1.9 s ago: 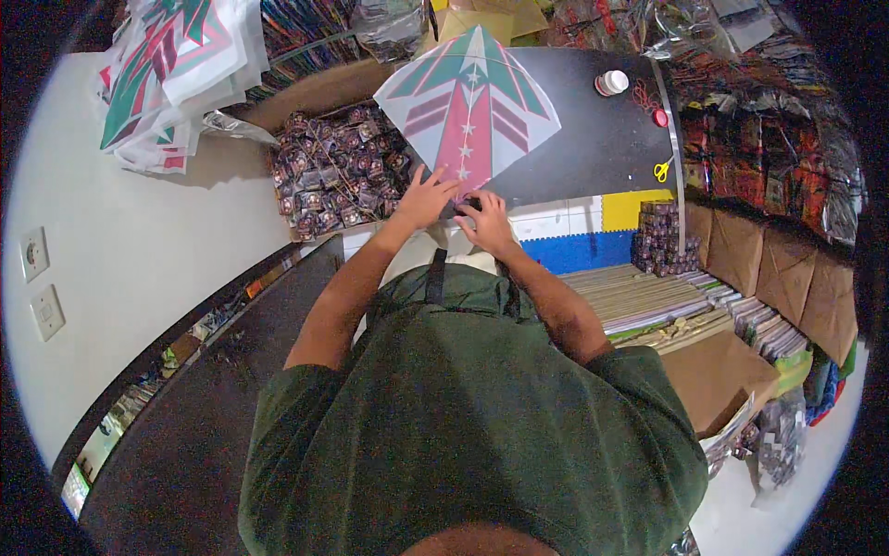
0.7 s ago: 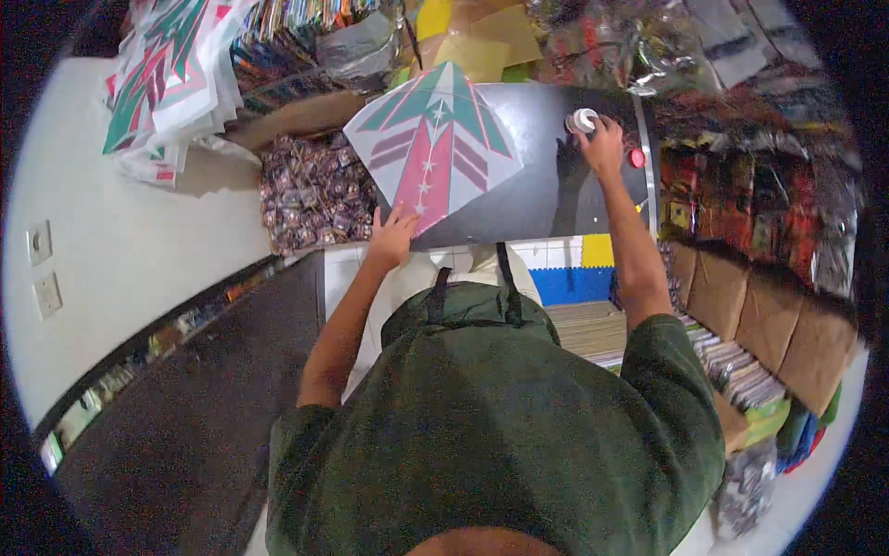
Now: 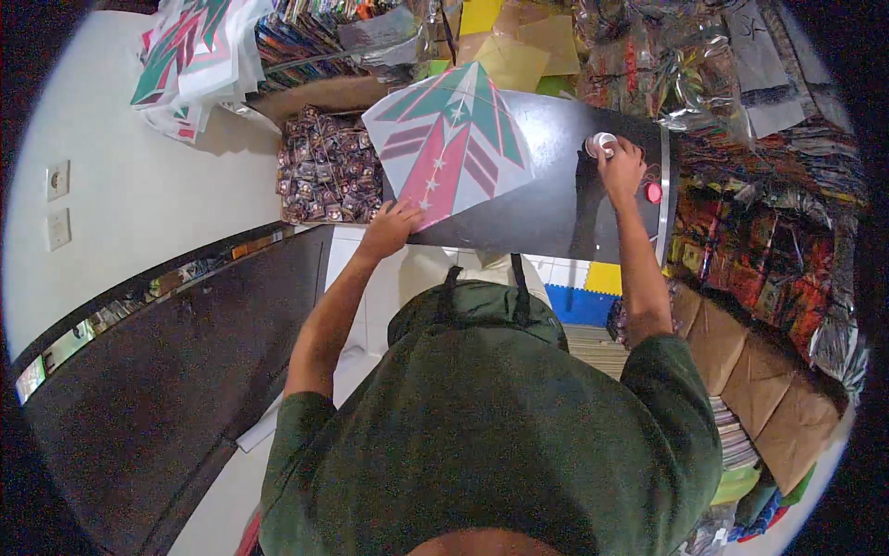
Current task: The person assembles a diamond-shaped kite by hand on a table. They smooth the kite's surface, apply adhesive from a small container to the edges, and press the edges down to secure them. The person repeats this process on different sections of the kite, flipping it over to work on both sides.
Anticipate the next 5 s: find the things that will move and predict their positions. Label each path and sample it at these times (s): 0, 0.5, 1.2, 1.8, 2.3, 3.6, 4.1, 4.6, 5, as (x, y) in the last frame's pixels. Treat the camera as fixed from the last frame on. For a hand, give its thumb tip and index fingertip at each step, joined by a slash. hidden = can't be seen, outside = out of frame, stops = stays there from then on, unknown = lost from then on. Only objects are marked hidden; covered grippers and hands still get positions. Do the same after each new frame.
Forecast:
left hand: (408, 227)/(420, 216) (420, 215)/(432, 202) (429, 210)/(442, 192) stops
right hand: (599, 148)/(611, 146) (525, 207)/(538, 197) (467, 231)/(470, 215) (466, 231)/(464, 215) (471, 226)/(472, 212) (485, 218)/(486, 204) (484, 214)/(488, 203) (490, 216)/(490, 201) (495, 211)/(502, 197)

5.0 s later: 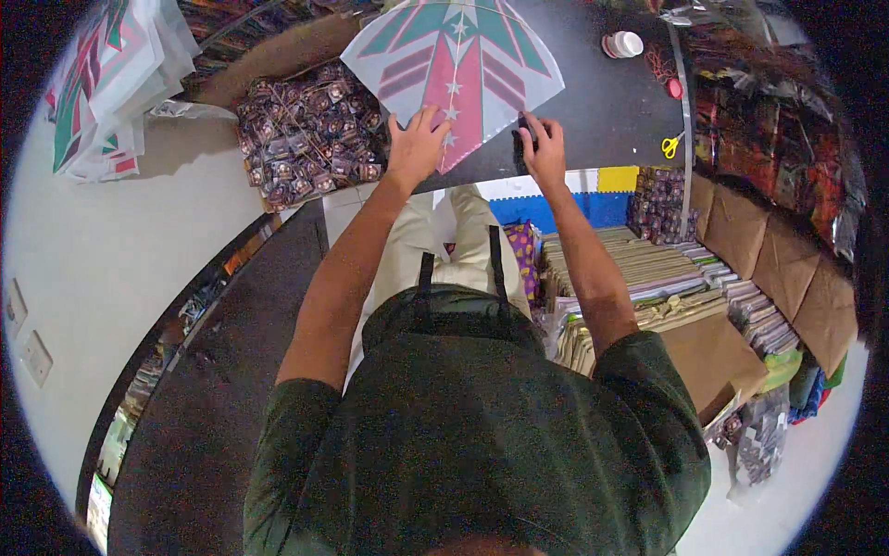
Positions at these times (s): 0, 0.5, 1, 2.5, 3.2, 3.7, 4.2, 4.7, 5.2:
right hand: (522, 130)/(526, 113) (511, 166)/(514, 153) (489, 166)/(484, 144) (490, 150)/(490, 134) (501, 139)/(500, 126) (509, 131)/(511, 119) (500, 138)/(501, 127) (607, 62)/(624, 51) (615, 52)/(620, 48)

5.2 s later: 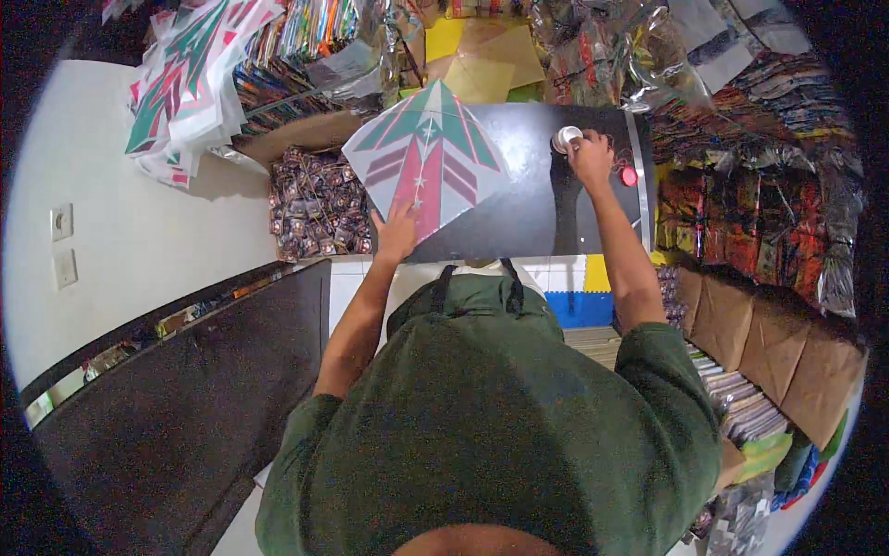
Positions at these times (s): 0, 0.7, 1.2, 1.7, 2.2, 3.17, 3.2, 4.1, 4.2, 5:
right hand: (568, 147)/(574, 142) (484, 223)/(480, 205) (482, 221)/(475, 203) (486, 215)/(479, 199) (490, 210)/(486, 193) (484, 210)/(483, 196) (482, 213)/(481, 198) (473, 219)/(474, 208) (476, 215)/(477, 204) (481, 211)/(483, 199)

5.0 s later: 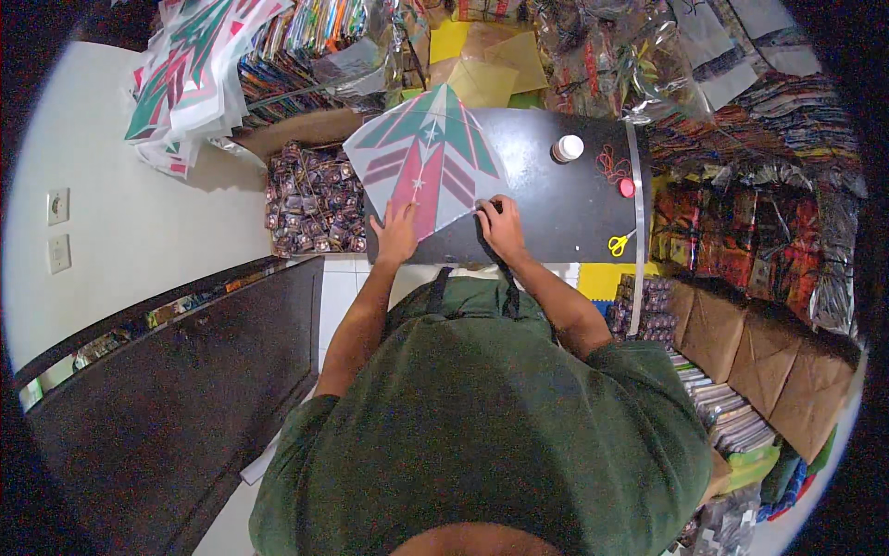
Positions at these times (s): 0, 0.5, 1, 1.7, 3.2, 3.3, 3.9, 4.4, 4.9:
right hand: (477, 215)/(480, 203) (546, 158)/(561, 149) (563, 149)/(572, 145) (493, 220)/(488, 200) (501, 210)/(499, 193) (504, 207)/(504, 189) (506, 203)/(508, 186) stops

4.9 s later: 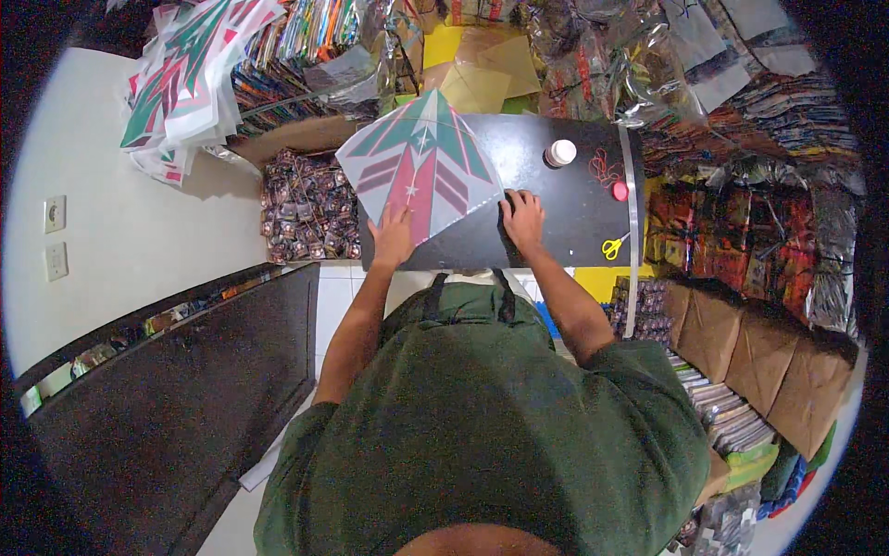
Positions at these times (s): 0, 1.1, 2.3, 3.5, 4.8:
right hand: (503, 202)/(508, 190) (490, 211)/(492, 198) (492, 207)/(494, 195) (487, 208)/(489, 197) (500, 194)/(506, 185)

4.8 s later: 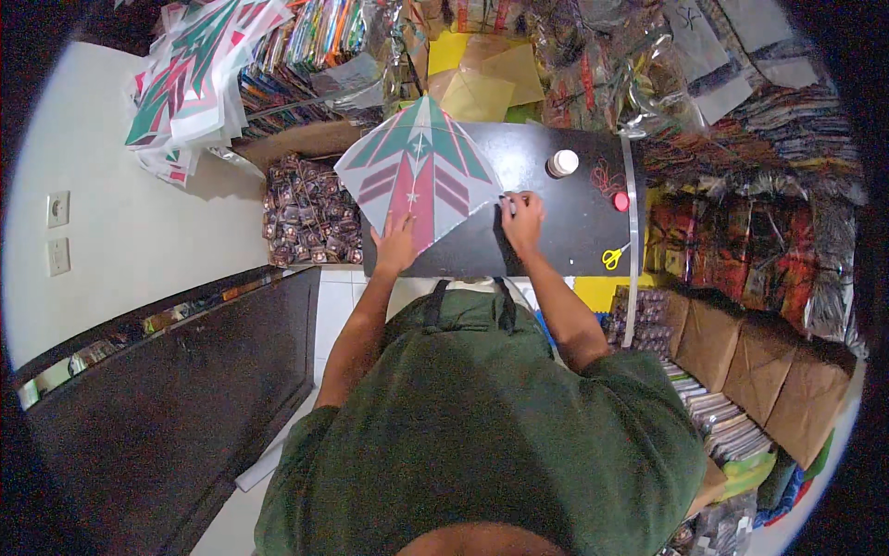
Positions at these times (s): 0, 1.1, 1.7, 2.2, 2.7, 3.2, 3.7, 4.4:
right hand: (502, 203)/(508, 194) (517, 193)/(523, 181) (500, 210)/(504, 191) (496, 215)/(497, 199) (494, 213)/(497, 197) (496, 214)/(497, 197) stops

